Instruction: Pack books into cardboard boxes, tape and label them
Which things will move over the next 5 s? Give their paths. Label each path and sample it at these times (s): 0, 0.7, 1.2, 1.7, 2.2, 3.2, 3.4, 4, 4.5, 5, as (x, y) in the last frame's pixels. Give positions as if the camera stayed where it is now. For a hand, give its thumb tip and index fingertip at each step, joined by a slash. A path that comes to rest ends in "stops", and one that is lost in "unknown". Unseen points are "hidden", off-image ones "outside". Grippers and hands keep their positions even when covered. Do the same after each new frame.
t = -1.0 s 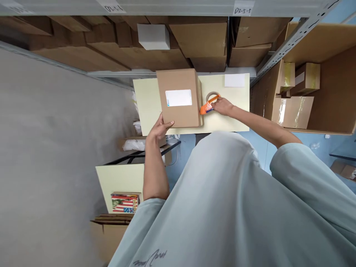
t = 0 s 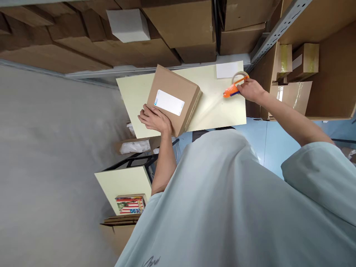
brown cardboard box with white labels: (174, 100) (165, 107) (159, 107) (164, 108) (161, 108) (153, 106) (152, 107) (142, 109) (142, 109) (156, 103)
orange and blue tape dispenser: (235, 85) (207, 101) (197, 121) (211, 89) (203, 100) (208, 91) (200, 92) outside outside hidden
left hand: (152, 108)/(144, 104) (158, 100)/(153, 93) (194, 110)/(193, 104) (201, 115)/(197, 107) (193, 114)/(197, 106) (187, 110)/(194, 104) (187, 109)/(195, 103) (128, 32)/outside (148, 70)/(130, 41) (185, 112)/(180, 104)
right hand: (240, 90)/(240, 89) (213, 105)/(210, 104) (204, 123)/(200, 122) (218, 96)/(218, 92) (206, 103)/(210, 99) (207, 94)/(210, 88) (203, 91)/(205, 90) outside outside (204, 112)/(205, 109)

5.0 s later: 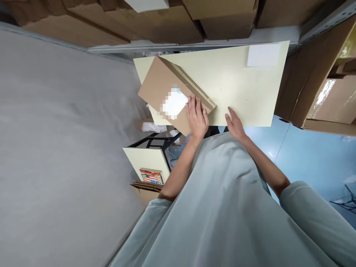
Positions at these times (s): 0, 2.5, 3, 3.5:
brown cardboard box with white labels: (175, 96) (192, 102) (188, 76) (194, 79)
left hand: (205, 110)/(200, 97) (173, 99)/(180, 98) (172, 103)/(169, 99) unknown
right hand: (226, 111)/(226, 105) (213, 100)/(216, 105) (211, 113)/(220, 100) (228, 107)/(235, 90)

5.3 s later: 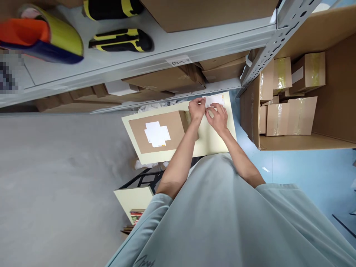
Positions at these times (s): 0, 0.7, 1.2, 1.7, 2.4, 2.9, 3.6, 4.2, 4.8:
white label with yellow mark: (214, 101) (206, 105) (199, 107) (166, 153) (85, 184) (64, 194) (86, 189) (96, 190) (119, 187)
right hand: (209, 108)/(206, 108) (209, 108)/(204, 97) (207, 109)/(204, 97) (187, 113)/(193, 110) (72, 206)/(115, 187) (75, 203)/(112, 184) (100, 195)/(133, 179) (106, 202)/(137, 182) (121, 192)/(137, 173)

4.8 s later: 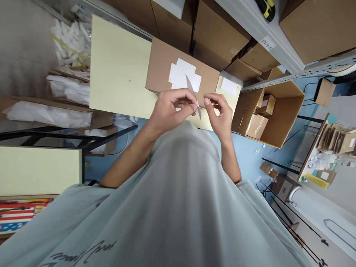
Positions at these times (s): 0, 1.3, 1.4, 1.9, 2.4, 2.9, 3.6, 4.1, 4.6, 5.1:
white label with yellow mark: (194, 96) (180, 88) (180, 94) (170, 74) (176, 86) (193, 101) (186, 83) stops
right hand: (199, 100)/(197, 97) (187, 96)/(191, 105) (185, 97)/(189, 106) (169, 86)/(174, 93) (188, 107)/(187, 106) (207, 99)/(205, 101) (195, 68)/(194, 74) (194, 70)/(190, 71) stops

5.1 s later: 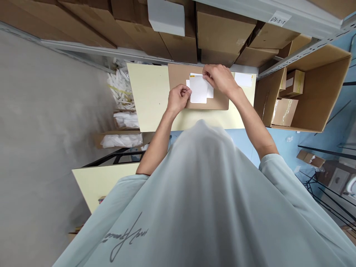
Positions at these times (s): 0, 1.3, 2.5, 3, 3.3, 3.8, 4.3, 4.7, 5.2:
brown cardboard box with white labels: (199, 87) (199, 87) (199, 87) (200, 90) (198, 95) (201, 109) (209, 105) (291, 103) (319, 85)
white label with yellow mark: (199, 90) (198, 89) (199, 88) (199, 88) (201, 75) hidden hidden hidden hidden
left hand: (191, 91)/(189, 92) (192, 87)/(187, 84) (196, 97)/(197, 83) (188, 116)/(170, 97) (178, 105)/(166, 90) (177, 106)/(177, 101) (194, 101)/(184, 93) (301, 95)/(297, 81) (334, 71)/(337, 60)
right hand: (206, 76)/(202, 78) (202, 82)/(205, 69) (204, 97)/(204, 85) (225, 110)/(231, 106) (223, 109)/(233, 101) (221, 119)/(227, 111) (238, 117)/(233, 114) (302, 124)/(295, 119) (312, 106)/(304, 104)

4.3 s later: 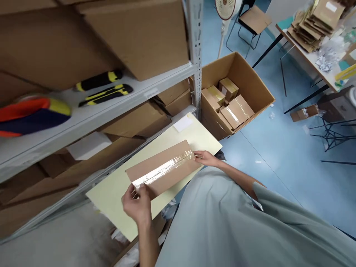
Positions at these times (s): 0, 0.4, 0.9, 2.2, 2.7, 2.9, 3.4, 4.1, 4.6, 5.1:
brown cardboard box with white labels: (163, 170) (219, 112) (234, 77) (223, 94) stops
book with American flag cover: hidden hidden hidden outside outside outside outside outside outside (157, 262)
left hand: (143, 183)/(135, 182) (213, 107)/(202, 101) (231, 63)/(227, 56) (190, 190)/(188, 183) outside outside outside outside outside outside
right hand: (191, 159)/(190, 156) (245, 115)/(240, 113) (244, 93)/(241, 94) (211, 138)/(208, 134) outside outside outside outside outside outside/(169, 228)

